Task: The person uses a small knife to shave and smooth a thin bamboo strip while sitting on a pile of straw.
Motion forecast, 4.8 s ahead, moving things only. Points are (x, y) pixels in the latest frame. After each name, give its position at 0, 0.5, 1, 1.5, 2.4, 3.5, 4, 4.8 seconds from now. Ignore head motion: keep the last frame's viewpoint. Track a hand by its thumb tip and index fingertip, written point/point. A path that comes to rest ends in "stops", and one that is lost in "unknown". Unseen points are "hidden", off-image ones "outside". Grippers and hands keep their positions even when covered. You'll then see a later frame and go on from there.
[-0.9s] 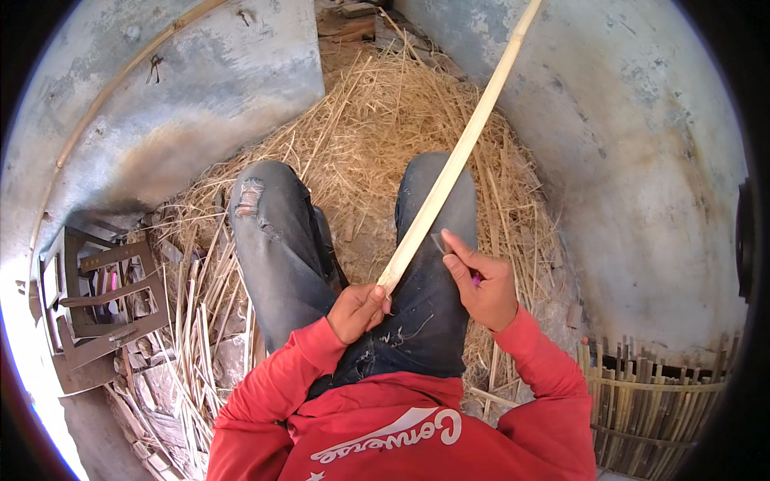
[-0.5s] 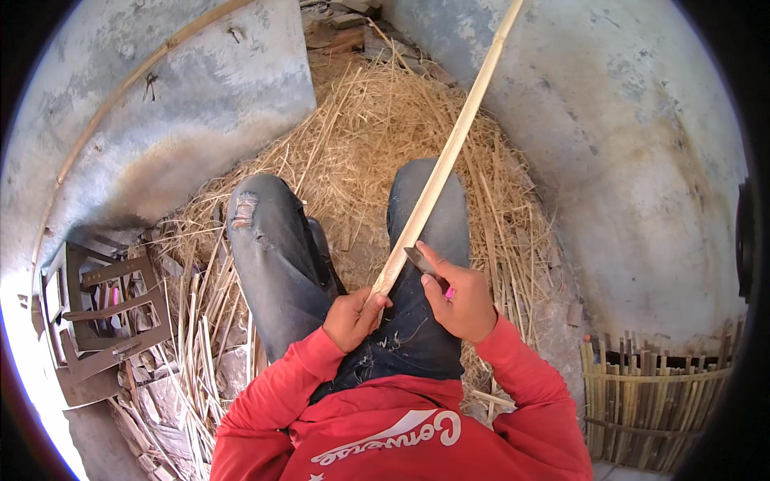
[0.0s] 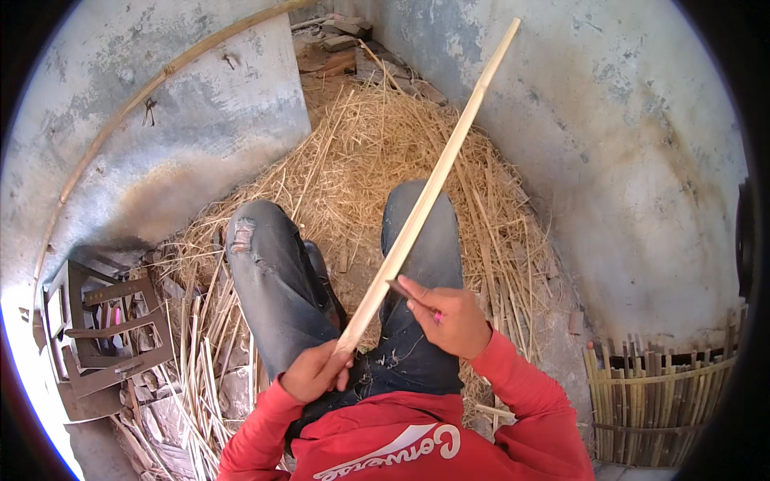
thin pale bamboo strip: (431, 192) (405, 267) (391, 283) (394, 275) (395, 273) (393, 277) (390, 284) (402, 290)
small knife with pink handle: (417, 303) (437, 257) (437, 276) (434, 277) (434, 277) (438, 280) (450, 267) (467, 248)
left hand: (345, 353)/(348, 365) (240, 377)/(226, 340) (286, 348)/(271, 329) (347, 307)/(348, 290) (336, 304)/(336, 296) (318, 328)/(307, 311) (287, 337)/(280, 317) (311, 321)/(307, 301)
right hand: (414, 305)/(403, 277) (431, 258)/(427, 232) (432, 280)/(429, 248) (429, 280)/(427, 248) (430, 281)/(426, 249) (432, 279)/(432, 246) (475, 261)/(474, 252) (465, 285)/(470, 261)

